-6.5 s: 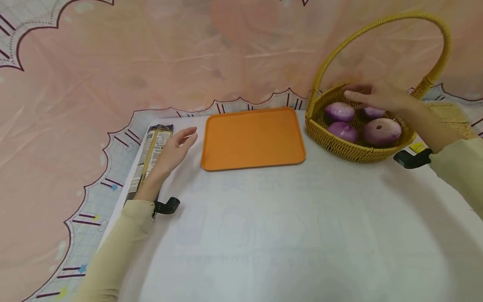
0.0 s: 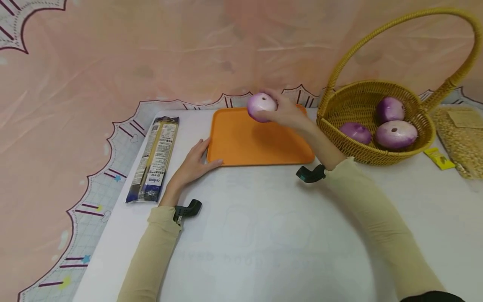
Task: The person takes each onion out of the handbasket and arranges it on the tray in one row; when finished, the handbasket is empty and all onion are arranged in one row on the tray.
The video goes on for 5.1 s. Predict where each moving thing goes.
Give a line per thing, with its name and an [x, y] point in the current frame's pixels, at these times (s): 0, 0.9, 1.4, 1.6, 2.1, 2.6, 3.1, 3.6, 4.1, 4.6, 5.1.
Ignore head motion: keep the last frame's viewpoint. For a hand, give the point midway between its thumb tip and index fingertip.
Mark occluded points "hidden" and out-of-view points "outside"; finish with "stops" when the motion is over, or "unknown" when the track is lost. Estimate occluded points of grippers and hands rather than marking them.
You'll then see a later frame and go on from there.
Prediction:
purple and white onion: [261, 107] [220, 111] [217, 111] [218, 111] [218, 110] [218, 110] [222, 112] stops
right hand: [251, 102] [211, 108] [208, 107] [209, 107] [209, 107] [210, 106] [224, 98] [242, 103] [257, 103] [273, 97] [299, 105]

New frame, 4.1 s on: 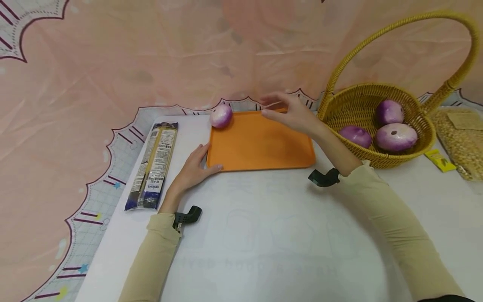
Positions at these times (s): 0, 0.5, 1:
right hand: [256, 107] [272, 101] [298, 109]

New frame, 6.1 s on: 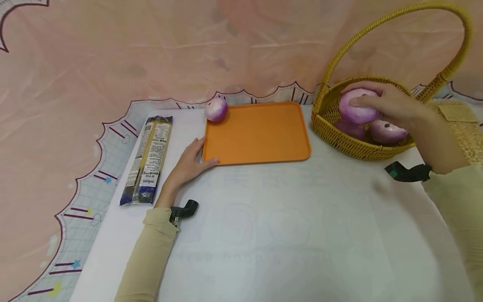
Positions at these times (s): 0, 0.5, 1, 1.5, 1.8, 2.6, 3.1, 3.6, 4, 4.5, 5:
light purple onion: hidden [322, 136] [298, 150] [274, 159] [267, 155] [246, 109] [246, 107] [245, 107] [242, 107] stops

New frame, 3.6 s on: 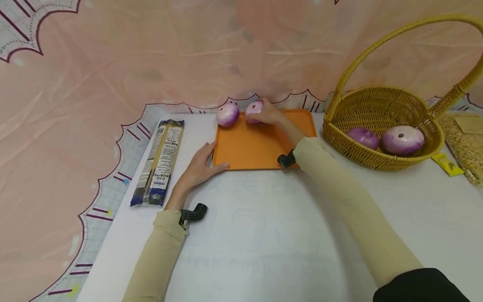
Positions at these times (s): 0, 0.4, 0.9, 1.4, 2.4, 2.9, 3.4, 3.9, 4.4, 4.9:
light purple onion: [256, 112] [253, 112] [250, 113] [250, 113] [259, 119] [266, 114] stops
right hand: [248, 109] [246, 106] [242, 110] [241, 109] [255, 99] [283, 105] [311, 110] [334, 116] [349, 114] [347, 116]

